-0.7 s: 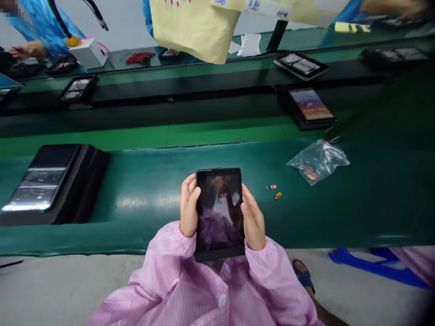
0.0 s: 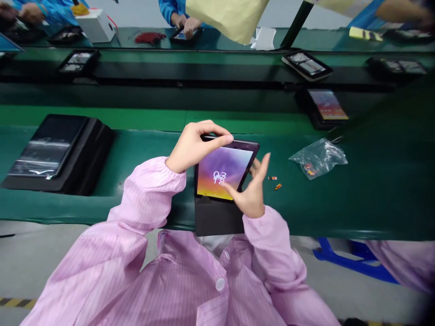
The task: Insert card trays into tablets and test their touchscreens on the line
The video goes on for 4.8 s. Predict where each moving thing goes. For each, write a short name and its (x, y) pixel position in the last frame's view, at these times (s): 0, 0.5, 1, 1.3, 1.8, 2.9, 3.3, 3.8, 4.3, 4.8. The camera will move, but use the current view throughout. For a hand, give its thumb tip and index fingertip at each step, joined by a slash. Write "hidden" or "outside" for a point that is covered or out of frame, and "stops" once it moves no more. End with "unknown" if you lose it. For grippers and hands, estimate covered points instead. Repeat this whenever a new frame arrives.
black tablet with screen film: (224, 170) (221, 176) (215, 179) (212, 179) (200, 176) (204, 179) (209, 173) (218, 149) stops
small card tray with red tab: (273, 178) (272, 179) (280, 167) (265, 156) (197, 146) (202, 162) (205, 144) (208, 110) stops
left hand: (235, 139)/(231, 139) (211, 129)/(210, 134) (202, 153)/(201, 151) (204, 150)/(203, 148) (203, 145)/(203, 145) (201, 152)/(203, 152) (201, 131)/(202, 133) (206, 97)/(205, 107) stops
right hand: (226, 181)/(272, 154) (273, 176)/(274, 173) (279, 169)/(282, 168) (276, 159)/(274, 158) (205, 149)/(206, 141) (204, 162)/(215, 172) (221, 149)/(222, 130) (244, 143)/(248, 117) (202, 166)/(209, 140) (203, 191)/(210, 166)

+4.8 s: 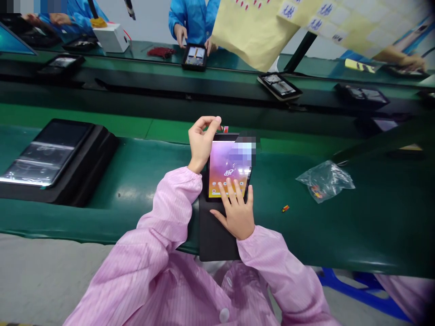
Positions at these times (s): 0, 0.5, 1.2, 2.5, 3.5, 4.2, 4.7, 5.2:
black tablet with screen film: (230, 168) (230, 169) (228, 168) (227, 136) (217, 123) hidden hidden (210, 118)
small card tray with red tab: (226, 129) (226, 130) (222, 132) (180, 113) (158, 118) hidden hidden (142, 117)
left hand: (221, 115)/(219, 124) (221, 116)/(220, 124) (211, 113)/(224, 126) (176, 122)/(190, 118) (157, 129)/(190, 120) unknown
right hand: (210, 210)/(218, 183) (222, 207)/(224, 185) (213, 198)/(222, 174) (245, 174)/(250, 151) (214, 181)/(210, 144) (194, 140)/(209, 99) (159, 183)/(181, 139) (177, 146)/(196, 104)

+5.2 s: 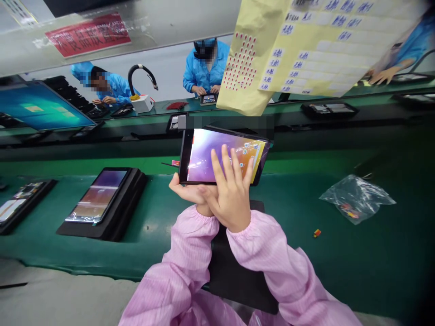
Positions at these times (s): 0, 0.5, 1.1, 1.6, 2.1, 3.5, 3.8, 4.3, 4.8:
black tablet with screen film: (224, 157) (222, 155) (222, 155) (222, 156) (220, 154) (220, 153) (220, 154) (231, 175) (244, 203)
small card tray with red tab: (175, 163) (172, 162) (170, 161) (169, 163) (167, 162) (166, 162) (165, 161) (204, 145) (240, 175)
left hand: (174, 170)/(189, 152) (171, 171)/(186, 156) (170, 170)/(186, 152) (172, 170)/(190, 151) (167, 169)/(188, 149) (166, 170)/(182, 152) (166, 170)/(183, 150) (193, 153)/(206, 154) (226, 170)/(228, 182)
right hand: (202, 181)/(213, 150) (214, 198)/(218, 169) (214, 208)/(223, 178) (186, 182)/(200, 145) (205, 194)/(210, 162) (196, 208)/(203, 172) (216, 188)/(228, 157) (289, 190)/(290, 165) (244, 174)/(244, 177)

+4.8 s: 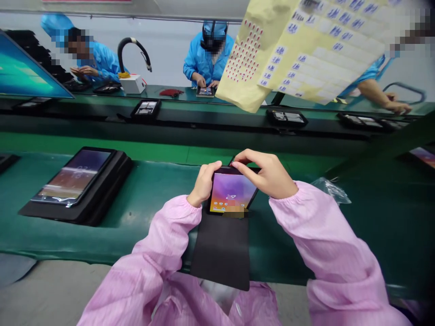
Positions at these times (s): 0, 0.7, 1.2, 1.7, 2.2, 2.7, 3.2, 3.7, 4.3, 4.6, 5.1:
black tablet with screen film: (231, 192) (231, 190) (231, 192) (235, 193) (233, 199) (233, 201) (235, 204) (229, 204) (230, 209) (232, 212) (228, 210)
small card tray with red tab: (231, 165) (234, 165) (234, 160) (236, 158) (236, 169) (233, 172) (238, 178) (232, 177) (233, 180) (234, 181) (235, 183)
left hand: (217, 160)/(217, 172) (218, 161)/(218, 175) (220, 159)/(220, 173) (222, 156)/(220, 170) (222, 163)/(219, 178) (225, 170)/(230, 173) (235, 180)/(232, 176) (230, 173)/(226, 175) (236, 188)/(235, 179) (236, 185)/(235, 179) (236, 182)/(234, 177)
right hand: (235, 164)/(235, 166) (236, 166)/(233, 160) (239, 156)/(242, 158) (239, 153)/(238, 157) (230, 166)/(238, 171) (231, 169)/(235, 174) (236, 177)/(237, 179) (234, 181)/(236, 184) (236, 186)/(233, 188) (236, 187)/(235, 188) (237, 181)/(238, 183)

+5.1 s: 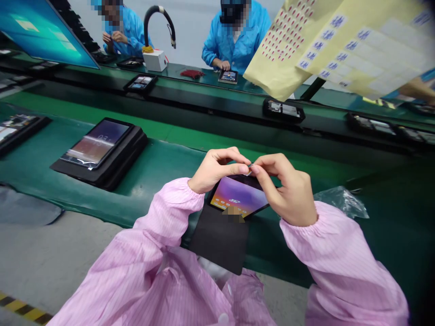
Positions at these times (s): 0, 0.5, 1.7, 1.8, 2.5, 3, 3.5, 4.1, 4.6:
black tablet with screen film: (238, 196) (233, 185) (252, 143) (252, 142) (266, 139) stops
black foam pad: (222, 230) (222, 230) (249, 151) (249, 149) (266, 146) stops
small card tray with red tab: (249, 170) hidden hidden hidden (239, 154) (132, 148) (249, 208) (259, 209) (257, 199)
black tablet with screen film: (97, 142) (97, 142) (97, 142) (97, 142) (97, 142) (112, 145) (225, 201) (240, 211) (239, 214)
black foam pad: (93, 153) (93, 153) (93, 153) (93, 153) (103, 155) (109, 157) (227, 222) (239, 226) (239, 227)
left hand: (252, 170)/(249, 165) (222, 157)/(236, 169) (234, 136)/(227, 140) (232, 132)/(225, 137) unknown
right hand: (253, 168)/(253, 171) (279, 188)/(275, 195) unknown

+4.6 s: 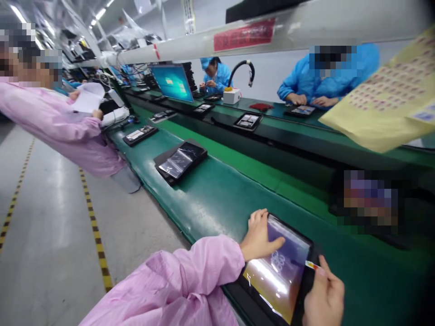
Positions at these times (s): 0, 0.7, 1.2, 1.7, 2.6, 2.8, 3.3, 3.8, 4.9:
small card tray with red tab: (311, 265) (321, 272) hidden hidden (395, 318) (400, 291) (328, 248) (320, 246) (306, 206)
black tablet with screen film: (277, 269) (283, 265) (313, 257) (343, 269) (328, 272) (324, 271) (305, 257) (302, 255) (293, 254)
left hand: (288, 243)/(273, 215) (289, 248)/(276, 222) (306, 239)/(305, 209) (348, 250)/(352, 246) (321, 241)/(337, 246) (321, 247)/(337, 254) (306, 234)/(325, 236) (300, 234)/(322, 233) (284, 200)/(296, 207)

